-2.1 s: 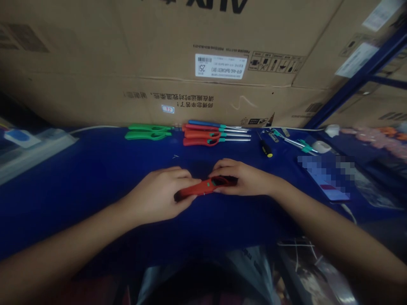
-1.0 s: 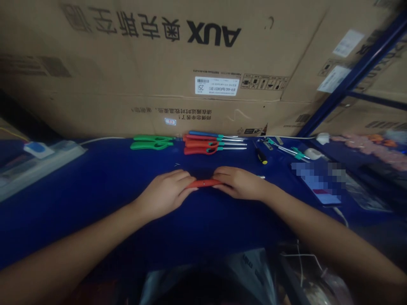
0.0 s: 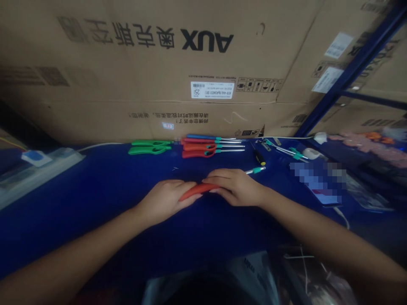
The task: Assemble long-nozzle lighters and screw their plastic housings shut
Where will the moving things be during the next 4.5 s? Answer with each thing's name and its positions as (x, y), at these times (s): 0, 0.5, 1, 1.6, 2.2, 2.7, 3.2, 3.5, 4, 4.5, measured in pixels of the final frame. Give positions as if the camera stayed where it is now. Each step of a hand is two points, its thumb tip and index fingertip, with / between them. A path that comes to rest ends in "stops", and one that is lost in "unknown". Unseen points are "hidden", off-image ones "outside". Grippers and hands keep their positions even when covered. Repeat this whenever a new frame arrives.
red long-nozzle lighter: (203, 187) (205, 183) (202, 175) (205, 176) (206, 182) (207, 184) (213, 189) (213, 191) (206, 194) (217, 190)
black and yellow screwdriver: (259, 158) (259, 158) (259, 158) (259, 158) (259, 158) (259, 158) (258, 147) (204, 167) (193, 173) (211, 159)
left hand: (200, 196)/(197, 191) (193, 192)/(194, 187) (186, 183)/(185, 182) (188, 181)/(185, 191) (191, 190)/(187, 196) (195, 191)/(191, 186) (194, 199)/(202, 190) (199, 202)/(205, 193) (200, 203)/(207, 195) (204, 203)/(210, 190)
right hand: (213, 192)/(203, 186) (220, 181)/(215, 180) (235, 172)/(232, 161) (223, 176)/(218, 173) (223, 180)/(219, 181) (226, 176)/(226, 175) (260, 155)/(258, 145) (218, 163)/(210, 164) (203, 171)/(196, 169) (216, 150)/(216, 155)

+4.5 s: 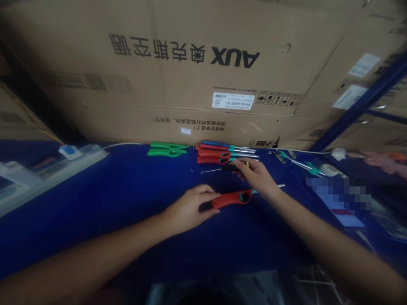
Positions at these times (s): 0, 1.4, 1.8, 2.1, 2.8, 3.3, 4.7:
black and yellow screwdriver: (231, 167) (241, 169) (241, 170) (242, 171) (252, 168) (246, 166) (238, 173)
left hand: (219, 210)/(226, 197) (209, 183)/(207, 175) (207, 183)/(207, 180) (208, 187)/(209, 184) (217, 199)/(218, 200) (222, 213)/(222, 192) (217, 209)/(223, 195)
right hand: (235, 158)/(233, 163) (247, 160)/(242, 167) (245, 163)/(241, 168) (245, 163)/(241, 169) (243, 176)/(246, 150) (231, 181)/(241, 150) (228, 188)/(236, 161)

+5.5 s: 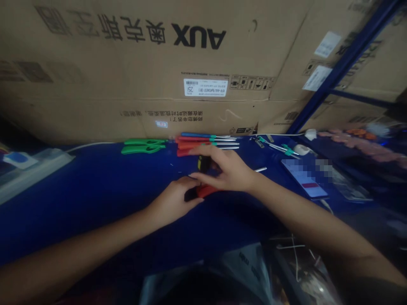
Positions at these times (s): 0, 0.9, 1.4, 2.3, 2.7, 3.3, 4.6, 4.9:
red long-nozzle lighter: (209, 189) (217, 185) stops
black and yellow screwdriver: (203, 164) (209, 159) (216, 163) (208, 162) (214, 165) (212, 163) stops
left hand: (201, 198)/(206, 185) (208, 198)/(212, 185) stops
right hand: (197, 177)/(189, 154) (213, 158)/(199, 141) (209, 165)/(202, 151) (213, 161)/(197, 151) (209, 170)/(200, 154) (214, 162)/(198, 147) (210, 169)/(199, 154) (208, 171)/(199, 158)

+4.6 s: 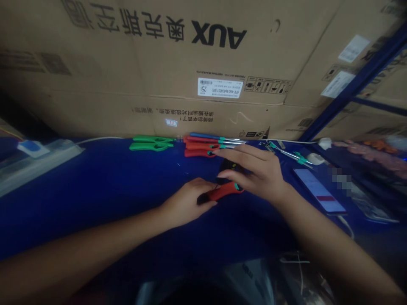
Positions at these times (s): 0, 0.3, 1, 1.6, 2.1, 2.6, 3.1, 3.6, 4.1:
black and yellow screwdriver: (226, 169) (225, 169) (223, 170) (217, 169) (221, 173) (218, 174) (219, 172) (221, 174) (218, 178)
right hand: (223, 172)/(214, 155) (222, 175)/(213, 160) (223, 174)/(215, 164) (226, 170)/(207, 156) (223, 173)/(214, 166) (223, 178)/(208, 165) (225, 171)/(211, 162) (216, 183)/(209, 169) (218, 179)/(207, 173)

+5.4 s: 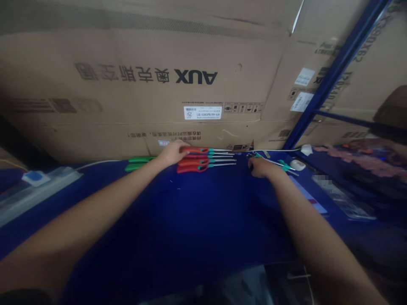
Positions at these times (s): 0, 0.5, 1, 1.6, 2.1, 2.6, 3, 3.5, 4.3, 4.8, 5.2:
green lighter housing half: (134, 167) (156, 165) (153, 165) (171, 170) (208, 202) (203, 201) (206, 197) (212, 214) (209, 211) stops
metal lighter nozzle with wires: (278, 165) (278, 165) (278, 165) (278, 165) (278, 165) (278, 165) (278, 165) (278, 165) (270, 161) stops
left hand: (189, 151)/(191, 148) (164, 161)/(162, 159) (153, 171)/(155, 166) (174, 178)/(170, 173) (209, 211)/(210, 193) (193, 207)/(198, 192) (193, 206)/(195, 189) (194, 202)/(195, 190) (197, 221)/(205, 209) stops
right hand: (247, 171)/(249, 167) (248, 162)/(246, 155) (231, 166)/(229, 166) (217, 175)/(215, 172) (221, 207)/(218, 204) (221, 209)/(220, 204) (218, 183)/(221, 185) (223, 206)/(233, 203) (275, 166)/(273, 163) (273, 165)/(273, 161) (271, 165)/(272, 162)

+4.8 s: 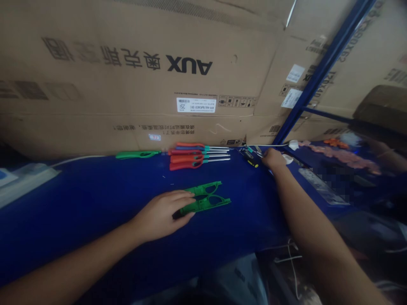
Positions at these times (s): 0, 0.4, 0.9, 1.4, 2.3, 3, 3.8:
metal lighter nozzle with wires: (261, 155) (261, 154) (261, 155) (261, 141) (223, 172) (219, 177) (205, 193)
left hand: (193, 214)/(199, 203) (192, 213)/(199, 203) (192, 214)/(198, 203) (191, 212)/(196, 202) (187, 202)/(192, 181) (197, 194)/(195, 178) (199, 196)/(202, 195)
right hand: (264, 159)/(264, 155) (262, 159)/(263, 156) (259, 159)/(261, 157) (258, 144)/(258, 142) (225, 174)/(224, 176) (217, 186)/(215, 186) (207, 198)/(201, 202)

